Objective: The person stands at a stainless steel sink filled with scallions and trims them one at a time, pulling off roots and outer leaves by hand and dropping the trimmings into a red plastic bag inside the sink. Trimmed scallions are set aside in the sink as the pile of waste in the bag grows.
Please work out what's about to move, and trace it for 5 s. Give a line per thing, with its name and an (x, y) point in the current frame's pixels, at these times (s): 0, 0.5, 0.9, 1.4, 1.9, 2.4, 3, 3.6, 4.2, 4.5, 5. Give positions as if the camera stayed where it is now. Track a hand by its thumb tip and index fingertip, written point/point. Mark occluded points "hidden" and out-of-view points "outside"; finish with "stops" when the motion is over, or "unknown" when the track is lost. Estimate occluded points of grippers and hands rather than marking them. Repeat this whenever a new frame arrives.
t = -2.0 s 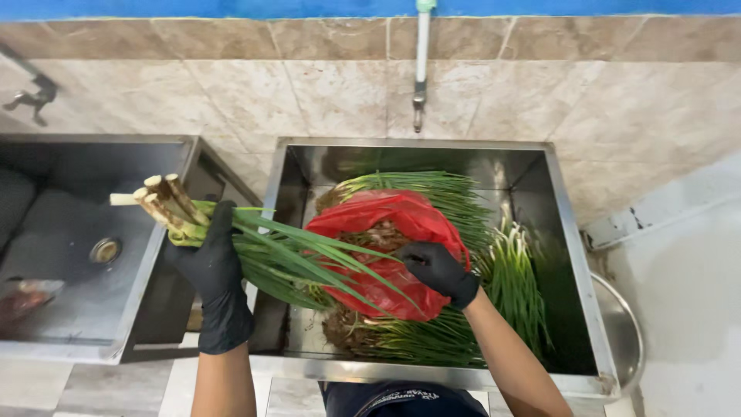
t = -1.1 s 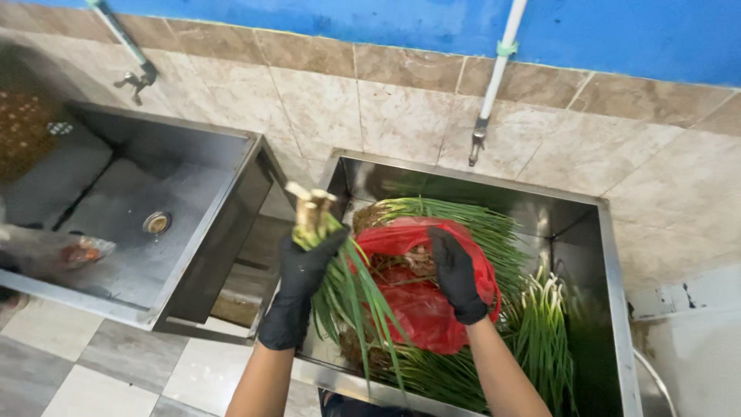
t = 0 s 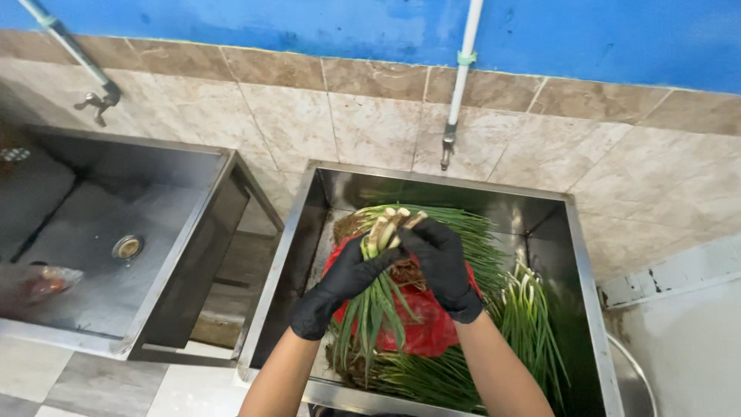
bunch of scallions: (376, 269) (280, 278) (332, 277) (303, 259) (283, 271) (300, 264) (283, 257) (284, 240) (286, 217) (292, 222) (304, 222)
single scallion: hidden (418, 221) (366, 231) (338, 228) (309, 248) (323, 240) (301, 229) (359, 172) hidden hidden hidden
single scallion: hidden hidden hidden hidden hidden hidden hidden hidden (291, 180) (302, 185) (318, 190)
left hand: (393, 253)/(398, 237) (286, 239)/(290, 245) (351, 245)/(348, 231) (329, 231)/(331, 218) (306, 250)/(311, 244) (318, 242)/(320, 242) (291, 225)/(301, 223) (298, 199)/(298, 205) (305, 180)/(300, 193) (293, 170)/(294, 182) (309, 176)/(309, 182)
right hand: (406, 235)/(405, 234) (453, 161)/(442, 150) (369, 184)/(348, 172) (347, 228)/(344, 218) (433, 169)/(425, 182) (346, 219)/(346, 206) (368, 232)/(372, 220) (356, 179)/(351, 166) (312, 205)/(308, 180) (368, 187)/(354, 188) (323, 204)/(335, 195)

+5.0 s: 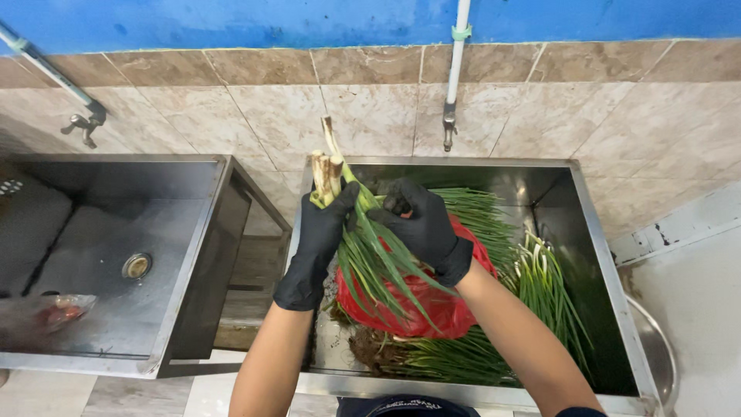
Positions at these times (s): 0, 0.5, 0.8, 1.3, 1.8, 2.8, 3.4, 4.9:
red plastic bag: (411, 290) (411, 290) (411, 290) (411, 290) (411, 290) (411, 290) (412, 242) (444, 304)
bunch of scallions: (353, 237) (341, 250) (323, 250) (330, 256) (299, 251) (362, 240) (337, 245) (344, 286)
single scallion: (365, 203) (358, 220) (339, 225) (350, 233) (308, 232) (564, 237) hidden hidden
scallion outer leaf: hidden (413, 193) (457, 159) (402, 179) (387, 240) hidden hidden hidden
left hand: (353, 188)/(352, 194) (358, 209)/(358, 199) (341, 219)/(343, 209) (351, 228)/(348, 226) (305, 224)/(306, 218) (382, 236)/(372, 218) (346, 210)/(339, 219) (366, 270)/(368, 251)
right hand: (374, 217)/(385, 206) (418, 151)/(409, 153) (455, 136)/(458, 113) (385, 180)/(382, 177) (392, 234)/(387, 221) (545, 246)/(559, 229) (475, 220)/(473, 212) (469, 326)/(473, 274)

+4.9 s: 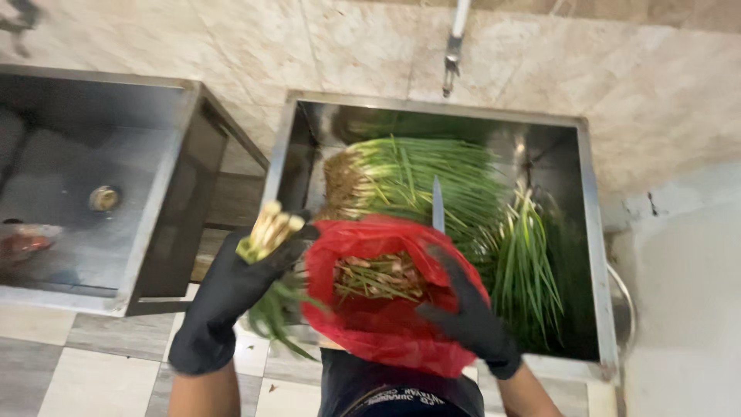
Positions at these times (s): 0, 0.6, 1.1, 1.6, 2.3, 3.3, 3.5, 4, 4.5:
bunch of scallions: (269, 266) (356, 230) (367, 241) (276, 232) (345, 234) (224, 168) (79, 169) (199, 103) (197, 91)
single scallion: hidden hidden hidden hidden hidden (450, 90) (521, 36) (361, 5) (241, 36)
left hand: (298, 249)/(305, 222) (358, 227)/(369, 200) (395, 220)/(384, 191) (285, 195)/(279, 159) (333, 181)/(339, 167) (195, 128)/(205, 127) (22, 115)/(53, 140) (247, 37)/outside outside
right hand: (420, 311)/(433, 252) (353, 265)/(346, 251) (410, 194)/(413, 184) (483, 275)/(459, 299) (354, 243)/(348, 195) (525, 44)/(521, 17) outside outside (288, 104)/(287, 82)

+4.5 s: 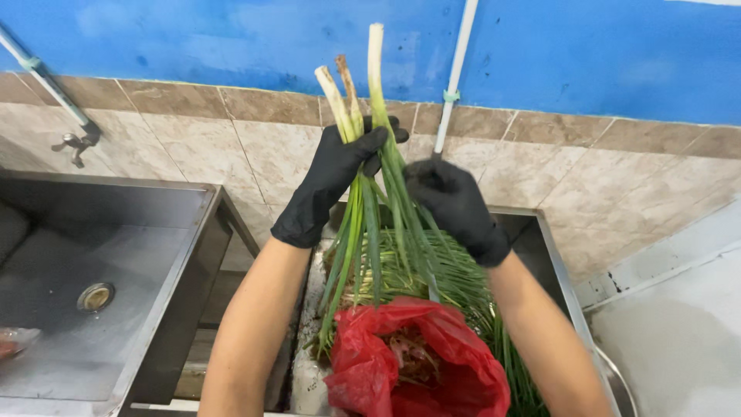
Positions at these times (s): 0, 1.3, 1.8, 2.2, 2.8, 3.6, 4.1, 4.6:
bunch of scallions: (357, 180) (302, 214) (285, 229) (261, 201) (313, 201) (384, 199) (414, 208) (377, 232)
single scallion: (389, 151) (339, 195) (332, 214) (295, 166) (353, 175) (569, 256) (551, 264) hidden
scallion outer leaf: hidden (495, 170) (473, 209) (458, 320) hidden hidden hidden hidden
left hand: (383, 130)/(393, 122) (365, 197)/(356, 197) (350, 224)/(350, 215) (293, 178)/(290, 181) (339, 162)/(343, 162) (404, 164)/(405, 160) (433, 179)/(437, 179) (379, 204)/(383, 191)
right hand: (411, 186)/(408, 174) (489, 144)/(494, 149) (478, 212)/(477, 209) (465, 299)/(470, 311) (417, 242)/(422, 215) (552, 252)/(567, 231) (416, 285)/(430, 229) (369, 252)/(384, 225)

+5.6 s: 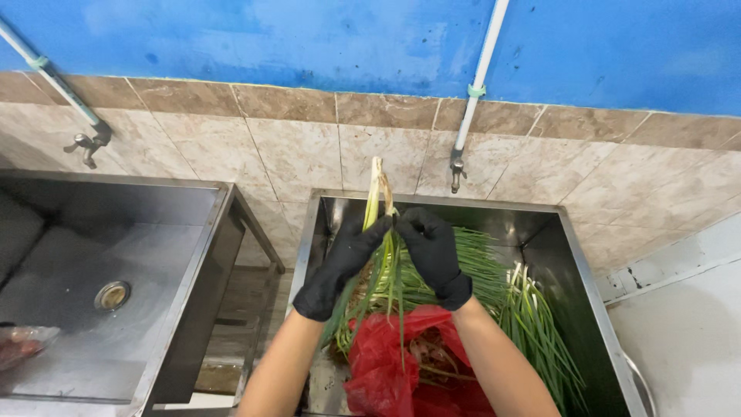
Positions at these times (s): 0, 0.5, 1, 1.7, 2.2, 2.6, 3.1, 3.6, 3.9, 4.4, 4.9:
bunch of scallions: (368, 243) (368, 243) (342, 246) (357, 208) (344, 189) (331, 186) (337, 202) (317, 202) (315, 199) (320, 206) (317, 226)
single scallion: (390, 237) (385, 244) (367, 245) (405, 233) (405, 242) (393, 233) (391, 226) (372, 216) (374, 218) (369, 211) (370, 243)
left hand: (386, 219)/(387, 211) (395, 229)/(397, 231) (365, 223)/(367, 224) (393, 194)/(402, 175) (381, 170)/(381, 151) (366, 159)/(362, 151) (366, 175)/(367, 166) (340, 166)/(338, 158) (338, 164)/(340, 166) (345, 173)/(348, 162) (346, 204)/(345, 191)
right hand: (399, 223)/(402, 229) (412, 216)/(411, 212) (446, 337)/(445, 334) (409, 216)/(388, 218) (414, 223)/(386, 241) (411, 252)/(390, 252) (423, 252)/(395, 245) (450, 318)/(460, 302) (446, 314)/(446, 300) (448, 349)/(444, 339) (475, 377)/(472, 373)

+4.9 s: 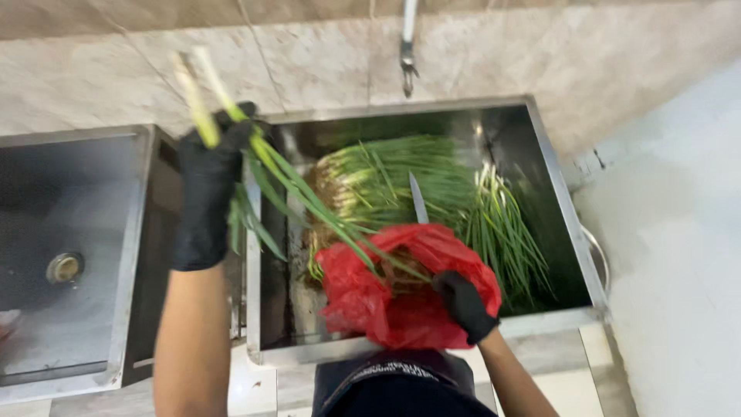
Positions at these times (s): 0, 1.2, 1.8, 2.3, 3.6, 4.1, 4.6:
bunch of scallions: (218, 156) (316, 157) (376, 164) (310, 171) (269, 187) (259, 170) (277, 168)
single scallion: (278, 168) (532, 191) (524, 182) hidden hidden hidden hidden
left hand: (246, 124)/(245, 107) (334, 119)/(341, 131) (363, 96)/(392, 96) (296, 141)/(315, 133) (252, 146)/(275, 152) (225, 124)/(257, 121) (246, 135)/(276, 128)
right hand: (433, 282)/(430, 279) (516, 203)/(524, 184) (374, 207)/(380, 166) (328, 171)/(338, 148) (442, 82)/(436, 87) (405, 264)/(400, 258) (321, 202)/(326, 192)

